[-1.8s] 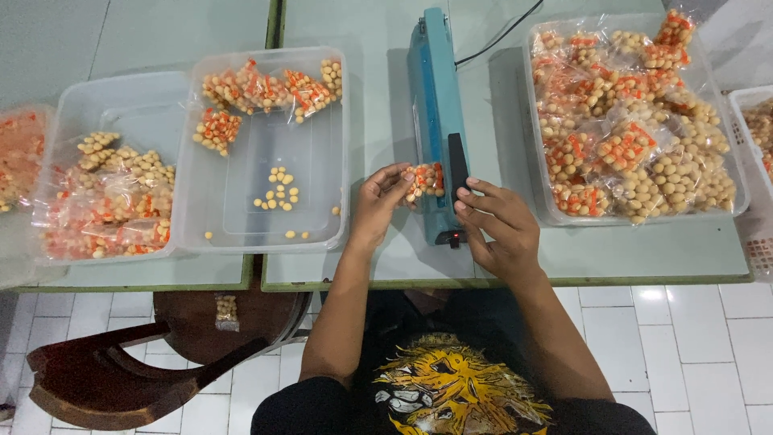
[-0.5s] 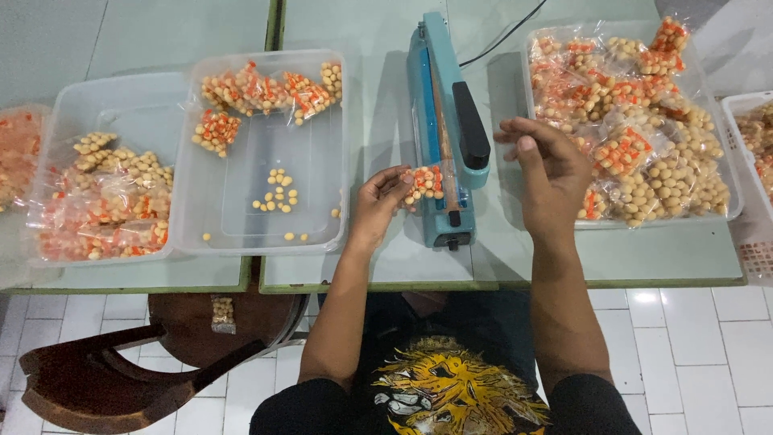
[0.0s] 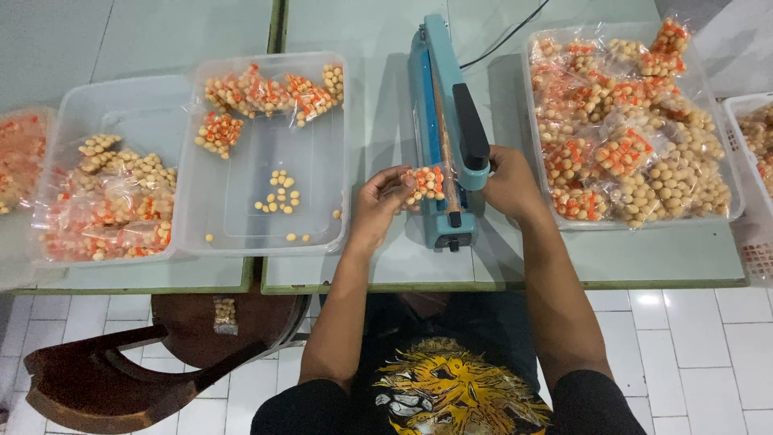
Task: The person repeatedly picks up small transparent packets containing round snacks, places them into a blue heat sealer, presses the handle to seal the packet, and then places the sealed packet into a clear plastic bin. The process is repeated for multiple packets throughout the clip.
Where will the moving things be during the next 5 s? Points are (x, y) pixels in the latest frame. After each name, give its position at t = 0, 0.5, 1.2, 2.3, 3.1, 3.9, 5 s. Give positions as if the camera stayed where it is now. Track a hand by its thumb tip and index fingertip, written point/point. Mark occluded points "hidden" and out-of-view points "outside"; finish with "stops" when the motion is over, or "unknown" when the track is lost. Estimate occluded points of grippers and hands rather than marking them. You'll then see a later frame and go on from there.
small clear packet of round snacks: (426, 184) (427, 203) (435, 230) (430, 228) (455, 249) (483, 240) (606, 137)
left hand: (415, 180)/(410, 169) (416, 212)/(407, 185) (425, 243)/(417, 215) (416, 241)/(407, 215) (442, 259)/(437, 232) (469, 258)/(459, 235) (397, 269)/(392, 247)
right hand: (461, 170)/(461, 167) (465, 189)/(458, 180) (459, 210)/(460, 211) (463, 243)/(463, 241) (495, 215)/(485, 223) (507, 237)/(501, 233) (647, 135)/(628, 150)

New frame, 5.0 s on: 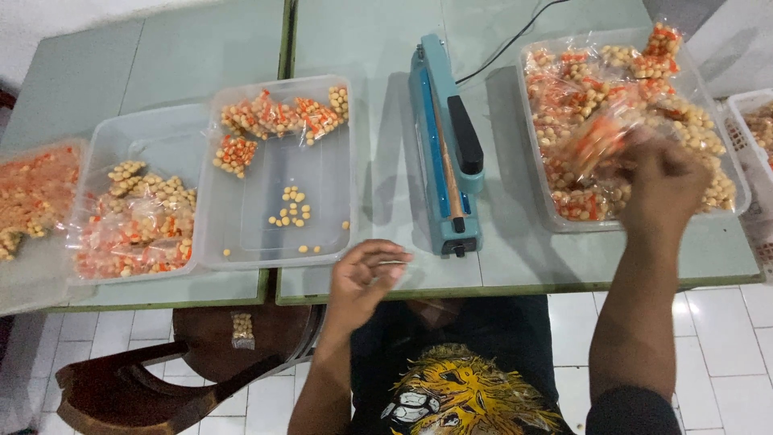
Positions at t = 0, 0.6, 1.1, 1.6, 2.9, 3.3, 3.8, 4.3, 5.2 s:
small clear packet of round snacks: (598, 139) (597, 96) stops
small clear packet of round snacks: (234, 155) (234, 155) (234, 152) (228, 166) (414, 244) (423, 239) (433, 210) (430, 204) (425, 194)
left hand: (400, 273)/(396, 252) (225, 182)/(206, 178) (210, 151)/(199, 160) (203, 165)/(209, 151) (403, 216)/(405, 206) (423, 215)/(428, 207) (445, 176)/(446, 162) (416, 207)/(416, 205) (415, 191)/(413, 190)
right hand: (638, 136)/(621, 150) (655, 172)/(675, 164) (653, 208)/(657, 203) (639, 210)/(640, 206) (458, 239)/(453, 239) (447, 238)/(445, 232) (460, 199)/(463, 205) (468, 197)/(467, 207) (498, 167)/(497, 139)

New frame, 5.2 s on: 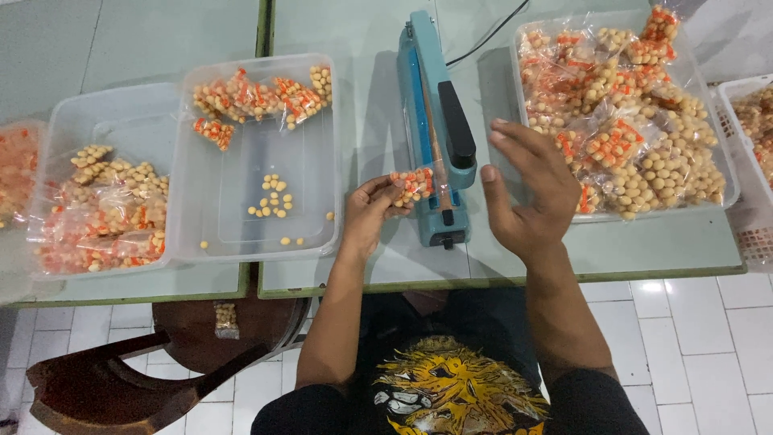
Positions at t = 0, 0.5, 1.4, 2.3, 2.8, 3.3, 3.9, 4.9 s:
blue heat sealer with black handle: (441, 110) (436, 118) (433, 127) (435, 129) (435, 129) (435, 129) (433, 124) (438, 112)
right hand: (491, 164)/(491, 133) (458, 195)/(455, 182) (456, 209)/(451, 204) (455, 212)/(453, 211) (455, 212)/(451, 210) (456, 212)/(452, 210) (453, 204)/(451, 196) (453, 175)/(456, 165)

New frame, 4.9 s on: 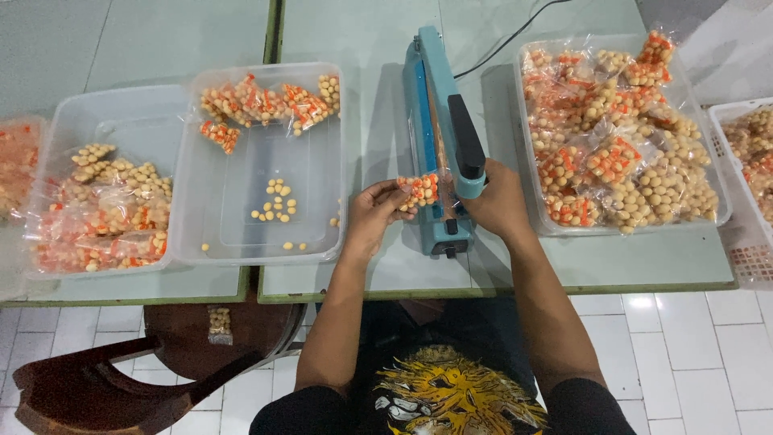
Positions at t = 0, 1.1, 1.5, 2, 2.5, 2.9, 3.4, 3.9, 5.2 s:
small clear packet of round snacks: (419, 191) (420, 191) (424, 202) (433, 213) (441, 229) (481, 257) (546, 236) (616, 119) (616, 119)
small clear packet of round snacks: (308, 110) (308, 110) (308, 110) (308, 110) (308, 110) (308, 110) (308, 110) (308, 110) (300, 161)
left hand: (411, 186)/(406, 185) (409, 190)/(404, 180) (416, 205)/(408, 189) (422, 217)/(413, 198) (427, 230)/(418, 210) (462, 257)/(452, 238) (481, 271)/(477, 240) (327, 175)/(321, 160) (281, 137)/(285, 132)
right hand: (459, 185)/(462, 175) (458, 178)/(457, 184) (446, 183)/(449, 186) (456, 191)/(456, 195) (471, 228)/(467, 229) (499, 249)/(494, 235) (546, 226)/(548, 225) (641, 144)/(657, 132) (552, 215)/(556, 206)

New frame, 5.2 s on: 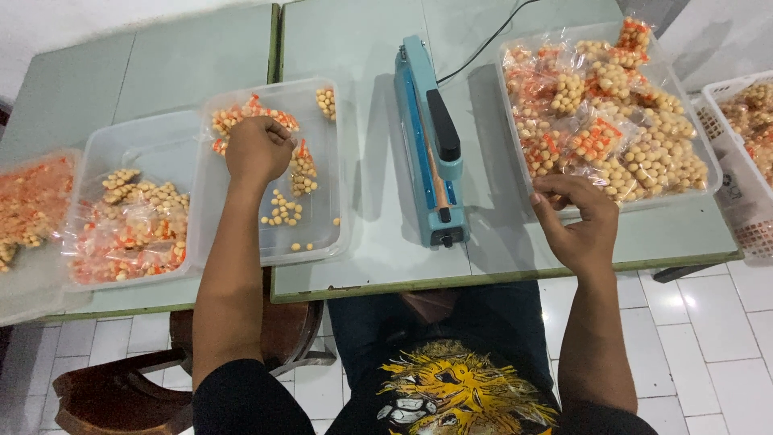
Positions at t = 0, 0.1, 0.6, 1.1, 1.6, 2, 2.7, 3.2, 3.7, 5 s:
small clear packet of round snacks: (302, 167) (303, 167) (381, 193) (463, 217) (464, 233) (448, 222) (451, 229) (461, 232) (441, 236) (426, 242)
left hand: (283, 146)/(287, 141) (284, 146)/(287, 139) (369, 176)/(370, 173) (453, 232)/(428, 188) (461, 244)/(455, 220) (447, 235)/(432, 215) (448, 251)/(443, 241) (457, 251)/(436, 217) (441, 244)/(431, 225) (418, 214)/(419, 209)
right hand: (533, 192)/(535, 184) (530, 192)/(534, 184) (430, 238)/(436, 199) (443, 223)/(454, 193) (453, 232)/(456, 210) (463, 236)/(479, 200) (433, 257)/(456, 212) (453, 236)/(453, 208) (461, 233)/(458, 218) (452, 231)/(452, 216)

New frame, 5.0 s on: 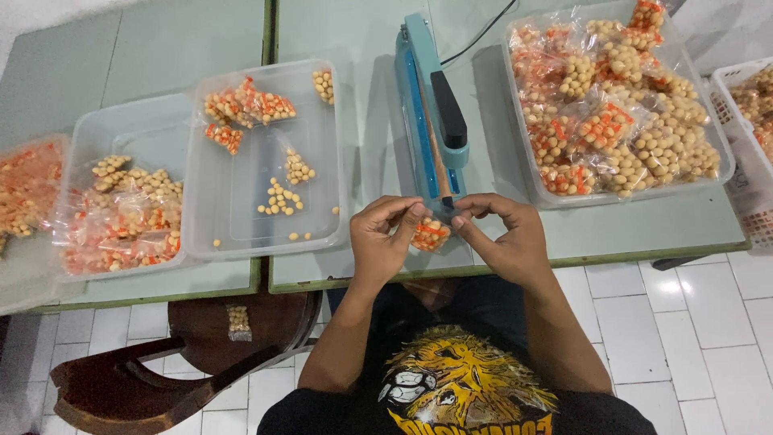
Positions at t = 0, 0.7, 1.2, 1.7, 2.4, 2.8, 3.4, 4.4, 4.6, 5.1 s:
blue heat sealer with black handle: (434, 99) (434, 99) (434, 99) (434, 99) (433, 94) (431, 110) (429, 115) stops
small clear packet of round snacks: (429, 232) (427, 180) (418, 178) stops
left hand: (421, 203)/(422, 198) (434, 146)/(431, 135) (397, 152)/(385, 147) (409, 171)/(408, 177) (409, 167)/(405, 174) (406, 166)/(405, 172) (408, 165)/(404, 172) (407, 165)/(406, 171) (393, 161)/(403, 173) (397, 167)/(403, 176)
right hand: (456, 221)/(456, 205) (453, 180)/(453, 184) (460, 177)/(458, 182) (463, 170)/(463, 174) (460, 139)/(449, 128) (455, 177)/(448, 171) (453, 190)/(450, 191) (454, 197)/(454, 199) stops

